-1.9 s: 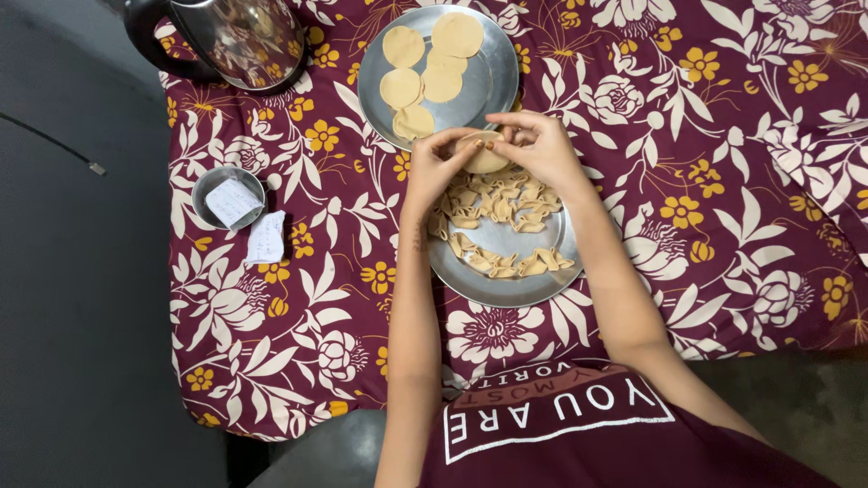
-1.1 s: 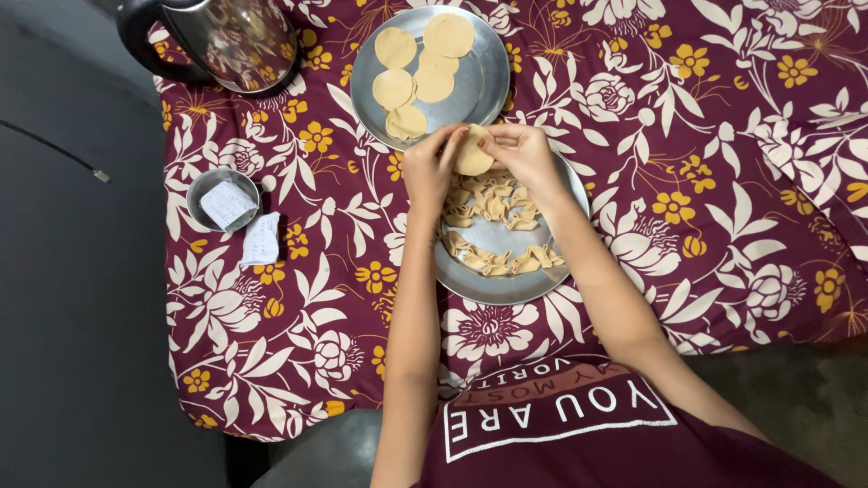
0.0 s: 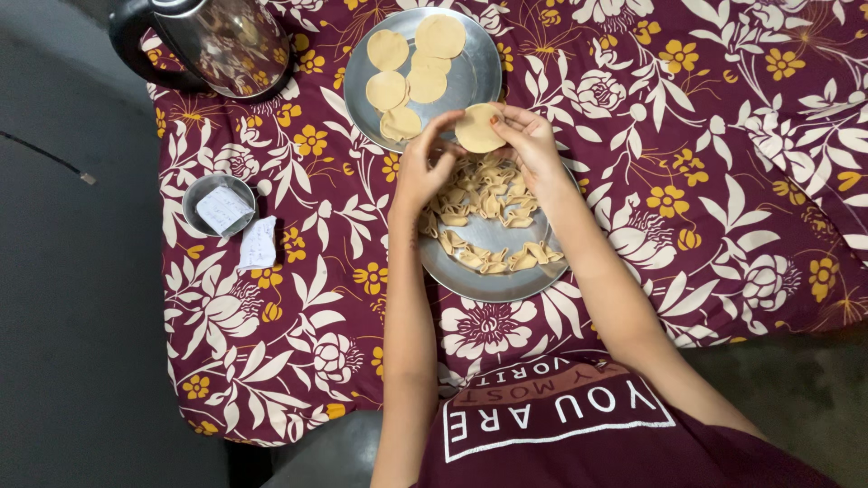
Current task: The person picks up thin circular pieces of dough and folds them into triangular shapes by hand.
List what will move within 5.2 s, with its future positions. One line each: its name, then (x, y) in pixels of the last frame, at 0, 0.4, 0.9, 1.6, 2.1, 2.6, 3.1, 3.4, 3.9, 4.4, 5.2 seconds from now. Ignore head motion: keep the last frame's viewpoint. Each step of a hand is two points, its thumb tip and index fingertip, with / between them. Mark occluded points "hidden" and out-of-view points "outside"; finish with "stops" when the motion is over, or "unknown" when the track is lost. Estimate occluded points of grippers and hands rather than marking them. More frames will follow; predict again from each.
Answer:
left hand: (451, 149)/(459, 113) (470, 150)/(470, 138) (462, 133)/(457, 124) (461, 131)/(456, 120) (459, 132)/(454, 120) (445, 132)/(445, 119) (449, 135)/(448, 123) (451, 137)/(450, 124) (452, 137)/(451, 125) (456, 137)/(456, 122) (459, 137)/(457, 117)
right hand: (496, 121)/(490, 109) (491, 123)/(484, 113) (490, 120)/(478, 110) (485, 127)/(479, 113) (485, 121)/(481, 108) (485, 123)/(480, 113) (484, 124)/(480, 117) (484, 126)/(480, 118) (481, 131)/(477, 121) stops

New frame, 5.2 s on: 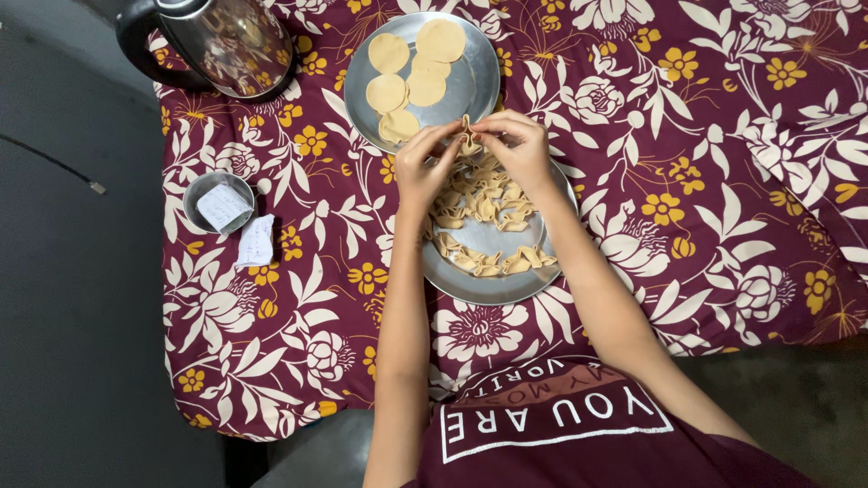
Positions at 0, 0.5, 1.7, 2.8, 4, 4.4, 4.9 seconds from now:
thin pale yellow dough piece: (468, 134) (469, 135) (468, 138) (455, 155) (445, 161) (450, 161) (451, 167)
left hand: (460, 139)/(457, 119) (460, 140)/(453, 113) (459, 137)/(452, 108) (392, 125)/(436, 85) (390, 133)/(437, 95) stops
right hand: (478, 135)/(474, 126) (478, 137)/(475, 128) (479, 133)/(477, 128) (465, 148)/(465, 145) (465, 161)/(457, 154) (463, 162)/(461, 154) (466, 163)/(454, 154)

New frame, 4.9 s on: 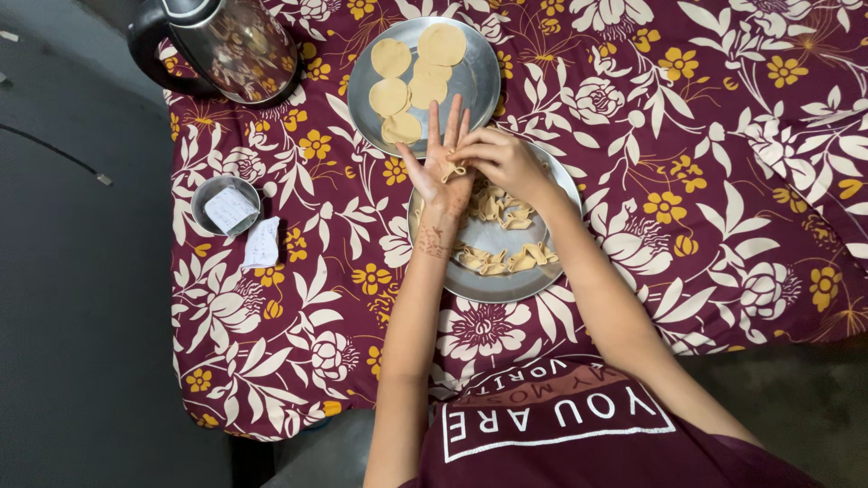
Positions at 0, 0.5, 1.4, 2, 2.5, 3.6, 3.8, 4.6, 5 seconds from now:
left hand: (392, 140)/(434, 99) (376, 152)/(406, 103) (372, 153)/(399, 101) (378, 148)/(409, 100) (381, 147)/(414, 99) (378, 148)/(411, 100) stops
right hand: (468, 166)/(456, 157) (453, 165)/(451, 143) (447, 181)/(448, 154) (453, 172)/(453, 161) (456, 171)/(454, 161) (457, 171)/(456, 165) (457, 172)/(454, 165) (455, 171)/(453, 163) (460, 167)/(461, 159)

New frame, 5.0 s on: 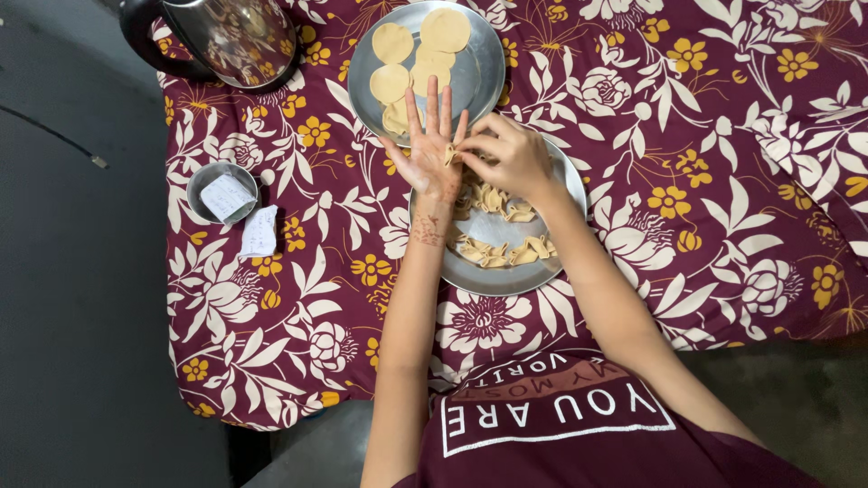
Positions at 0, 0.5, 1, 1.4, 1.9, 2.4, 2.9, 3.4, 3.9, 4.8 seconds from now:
thin pale yellow dough piece: (450, 155) (478, 128) (488, 141) (474, 199) (471, 222) stops
left hand: (374, 136)/(406, 85) (373, 133)/(405, 84) (374, 128)/(406, 79) (364, 125)/(393, 78) (363, 125)/(390, 77) (361, 125)/(388, 78) (361, 121)/(383, 79) (374, 103)/(381, 86) (407, 120)/(396, 113) (399, 106)/(388, 108)
right hand: (462, 156)/(463, 148) (490, 128)/(493, 121) (500, 144)/(500, 136) (486, 199)/(484, 189) (477, 217)/(475, 210) (475, 221)/(473, 211) (471, 185)/(470, 180) (470, 163)/(471, 159) (473, 164)/(472, 161) (470, 156)/(469, 153)

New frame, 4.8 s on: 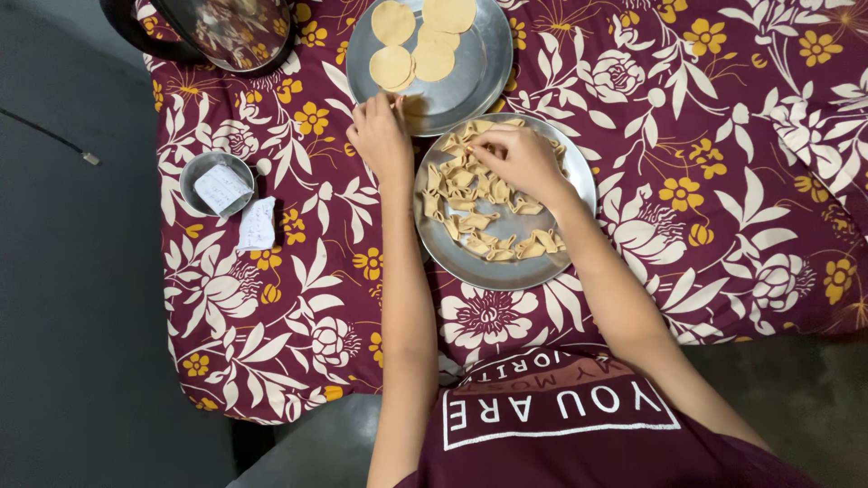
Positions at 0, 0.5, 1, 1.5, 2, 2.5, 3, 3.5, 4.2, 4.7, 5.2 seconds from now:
thin pale yellow dough piece: (404, 106) (468, 129) (491, 134) (494, 141) (488, 139) (484, 141) (485, 137) (485, 137) (485, 131) (491, 127) (496, 128)
left hand: (400, 97)/(388, 99) (451, 111)/(459, 109) (472, 115)/(471, 97) (485, 149)/(478, 95) (478, 140)/(472, 93) (477, 141)/(474, 107) (473, 133)/(470, 129) (472, 129)/(467, 128) (466, 120)/(463, 117) (473, 125)/(469, 109) (492, 162)/(485, 119)
right hand: (475, 151)/(474, 148) (489, 124)/(486, 95) (492, 128)/(489, 116) (496, 126)/(488, 114) (499, 113)/(489, 115) (493, 124)/(489, 117) (496, 117)/(492, 116) (494, 127)/(493, 97) (491, 130)/(489, 105) (496, 122)/(493, 107) (505, 114)/(498, 99)

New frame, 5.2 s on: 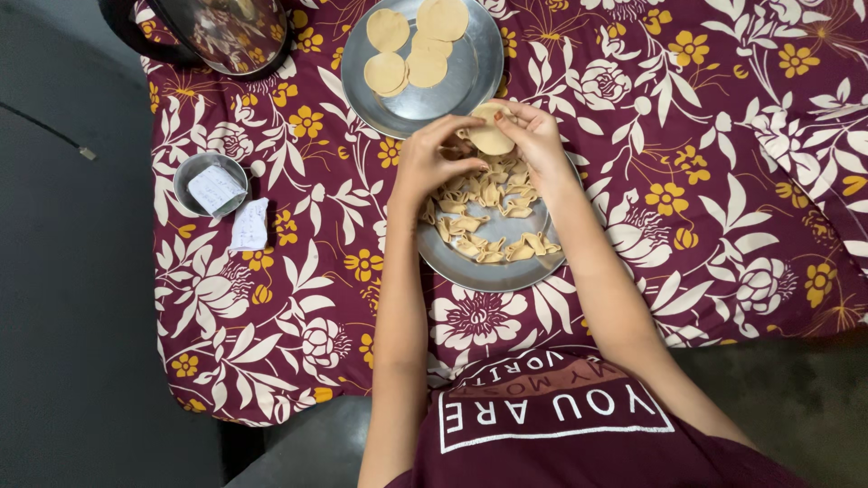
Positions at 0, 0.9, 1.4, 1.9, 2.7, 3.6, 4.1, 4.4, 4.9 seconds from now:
left hand: (485, 164)/(479, 122) (466, 120)/(457, 118) (472, 127)/(465, 111) (459, 125)/(457, 113) (462, 131)/(464, 119) (473, 128)/(474, 115) stops

